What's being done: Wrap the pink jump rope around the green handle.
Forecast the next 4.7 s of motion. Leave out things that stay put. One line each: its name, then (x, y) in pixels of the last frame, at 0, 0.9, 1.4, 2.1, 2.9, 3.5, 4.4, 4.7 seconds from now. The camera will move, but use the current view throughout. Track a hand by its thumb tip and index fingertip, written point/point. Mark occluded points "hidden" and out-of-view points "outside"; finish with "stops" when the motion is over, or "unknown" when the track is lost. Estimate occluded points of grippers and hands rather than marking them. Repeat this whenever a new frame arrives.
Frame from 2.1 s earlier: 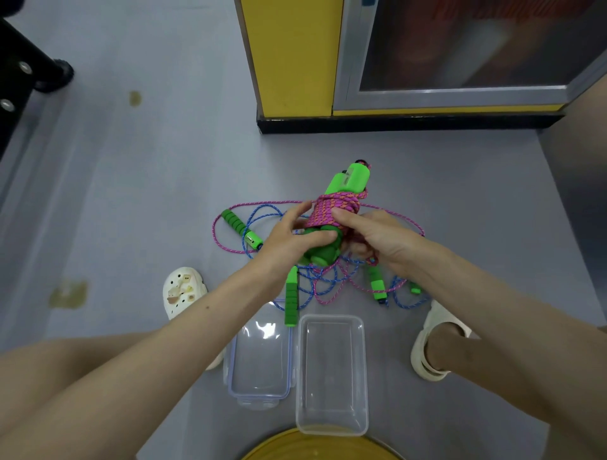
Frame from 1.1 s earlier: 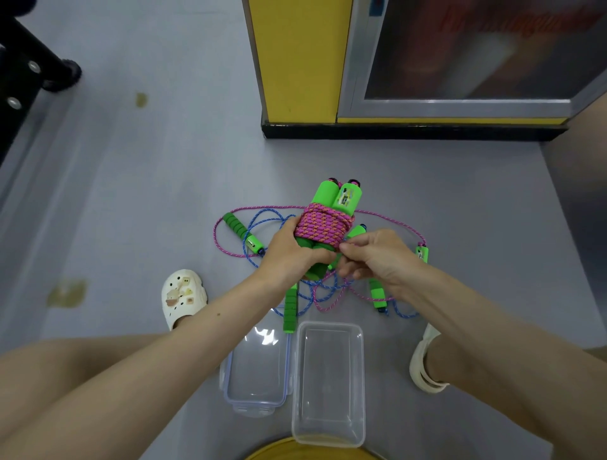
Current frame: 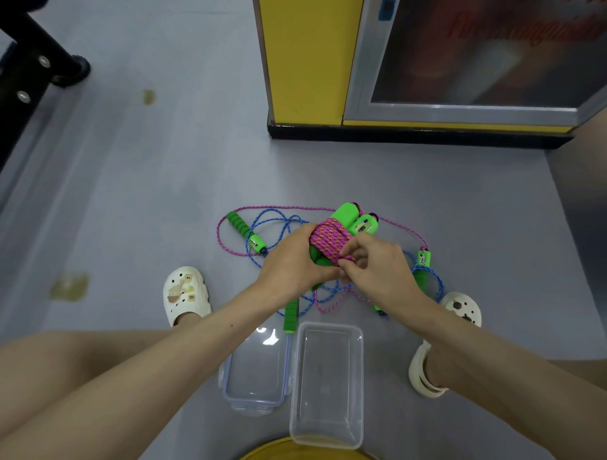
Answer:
pink jump rope with green handles: (333, 238) (327, 232) (343, 227) (345, 234) (338, 243) (339, 242) (336, 264) (330, 259)
left hand: (348, 271)/(330, 230) (341, 241)/(322, 236) (339, 235)/(342, 239) (328, 250)/(322, 243) (329, 262)/(323, 258) (323, 254)/(330, 259) (318, 270)/(346, 248) (317, 262)/(333, 235)
right hand: (340, 260)/(341, 255) (347, 230)/(351, 253) (336, 232)/(326, 236) (335, 241)/(327, 243) (332, 244)/(320, 251) (325, 248)/(323, 258) (325, 289)/(320, 290) (325, 266)/(332, 265)

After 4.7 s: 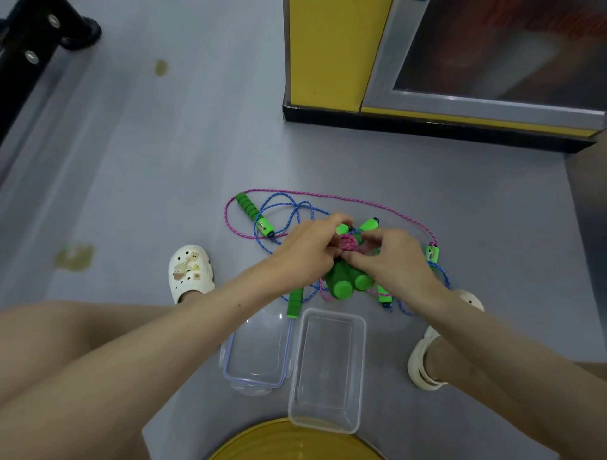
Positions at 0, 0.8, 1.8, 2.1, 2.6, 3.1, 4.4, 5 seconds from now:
pink jump rope with green handles: (348, 247) (347, 236) (341, 208) (344, 203) (345, 201) (348, 205) (355, 211) (370, 231)
left hand: (334, 249)/(352, 222) (340, 245)/(351, 212) (357, 209)/(369, 207) (367, 206)/(369, 204) (365, 210)/(366, 205) (367, 233)/(365, 223) (358, 242)/(367, 227) (369, 236)/(363, 236)
right hand: (343, 253)/(349, 252) (353, 250)/(357, 243) (365, 212)/(363, 203) (371, 207)/(368, 204) (370, 216)/(372, 210) (362, 230)/(362, 231) (364, 221)/(359, 227) (366, 235)/(363, 249)

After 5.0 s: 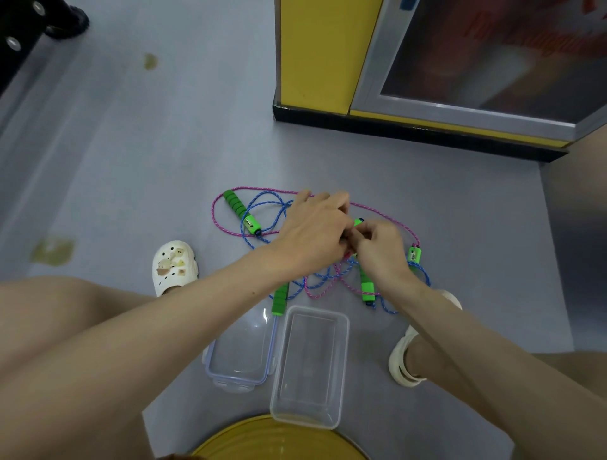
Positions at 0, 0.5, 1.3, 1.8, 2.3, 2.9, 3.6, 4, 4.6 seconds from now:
pink jump rope with green handles: (353, 228) (356, 231) (351, 224) (356, 213) (364, 206) (378, 194) (385, 198) (383, 191) (387, 199)
left hand: (351, 232)/(346, 233) (352, 225)/(348, 226) (333, 214)/(339, 216) (344, 212)/(353, 215) (352, 212)/(347, 213) (355, 208)/(356, 211) (356, 219)/(350, 225) (369, 210)/(366, 221) (357, 216)/(350, 230)
right hand: (349, 232)/(345, 245) (355, 233)/(345, 239) (340, 223)/(359, 211) (361, 200)/(360, 189) (372, 200)/(367, 180) (359, 193)/(341, 203) (349, 195)/(368, 198) (362, 192)/(363, 200) (352, 199)/(383, 200)

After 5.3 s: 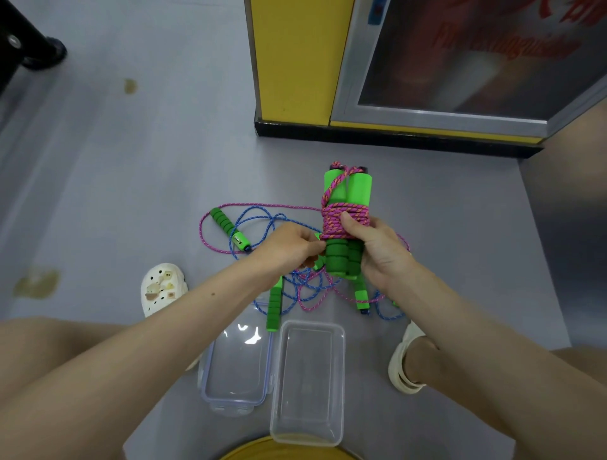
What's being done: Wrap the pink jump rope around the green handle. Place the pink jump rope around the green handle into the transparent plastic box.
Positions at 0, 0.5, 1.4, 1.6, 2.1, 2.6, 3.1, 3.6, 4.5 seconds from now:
pink jump rope with green handles: (344, 221) (349, 223) (336, 282) (336, 300) (319, 353) (325, 365) stops
blue jump rope with green handles: (275, 299) (275, 299) (275, 299) (275, 299) (275, 299) (275, 299) (275, 299) (286, 282) (296, 272)
left hand: (324, 243)/(323, 255) (329, 250)/(326, 258) (333, 304)/(339, 282) (332, 322)/(337, 304) (312, 375)/(310, 356) (319, 386)/(319, 377) (317, 362)/(310, 359) (287, 299)/(283, 305) (280, 288)/(279, 282)
right hand: (336, 215)/(343, 217) (338, 221)/(343, 220) (345, 254)/(330, 265) (345, 275)/(330, 285) (321, 338)/(318, 341) (336, 363)/(336, 360) (338, 359)/(332, 359) (340, 318)/(339, 309) (327, 302)/(340, 263)

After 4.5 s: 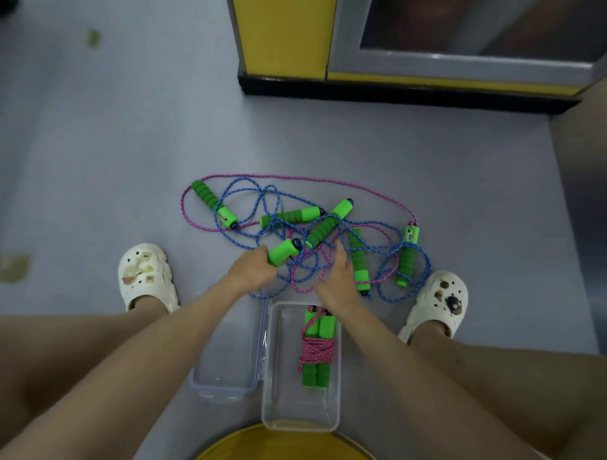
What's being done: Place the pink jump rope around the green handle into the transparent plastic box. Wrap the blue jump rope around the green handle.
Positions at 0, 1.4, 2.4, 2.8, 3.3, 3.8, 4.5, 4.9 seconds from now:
blue jump rope with green handles: (279, 254) (304, 199) (204, 175) (277, 179) (298, 199) (252, 164) (268, 178) (262, 180)
left hand: (267, 270)/(266, 263) (319, 235)/(329, 196) (218, 157)/(215, 160) (309, 176)/(317, 183) (333, 224)/(330, 212) (276, 164)/(268, 161) (290, 177)/(297, 183) (289, 186)/(285, 179)
right hand: (320, 286)/(336, 241) (316, 228)/(312, 230) (356, 168)/(339, 203) (299, 253)/(307, 265) (318, 220)/(321, 195) (327, 200)/(335, 205) (324, 218)/(318, 224) (278, 259)/(268, 247)

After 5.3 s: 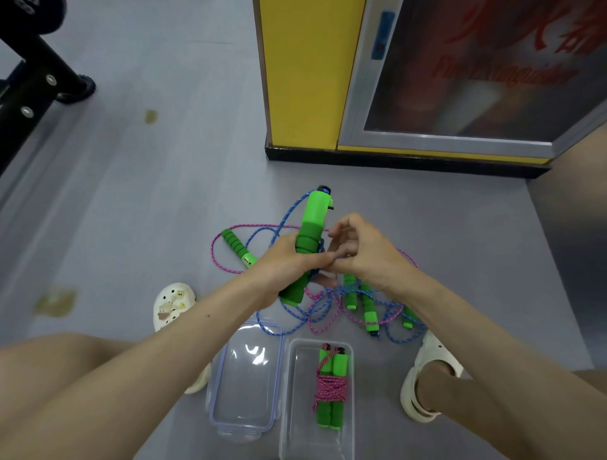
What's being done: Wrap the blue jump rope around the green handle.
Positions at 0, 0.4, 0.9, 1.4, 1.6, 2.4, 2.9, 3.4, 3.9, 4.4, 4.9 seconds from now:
blue jump rope with green handles: (308, 247) (308, 250) (242, 217) (311, 244) (310, 246) (310, 256) (236, 194) (268, 212) (311, 254) (303, 241) (243, 204)
left hand: (338, 257)/(330, 254) (330, 259)/(322, 261) (261, 203)/(261, 200) (336, 258)/(332, 253) (336, 255)/(328, 258) (331, 260)/(321, 268) (247, 173)/(246, 178) (292, 226)/(280, 225) (338, 275)/(338, 273) (325, 230)/(324, 237) (279, 208)/(265, 198)
right hand: (323, 268)/(329, 238) (347, 254)/(337, 243) (334, 273)/(337, 292) (318, 293)/(307, 288) (326, 281)/(317, 270) (345, 258)/(340, 246) (328, 262)/(328, 295) (313, 285)/(314, 294) (328, 248)/(325, 253) (326, 254)/(318, 256) (318, 300)/(327, 309)

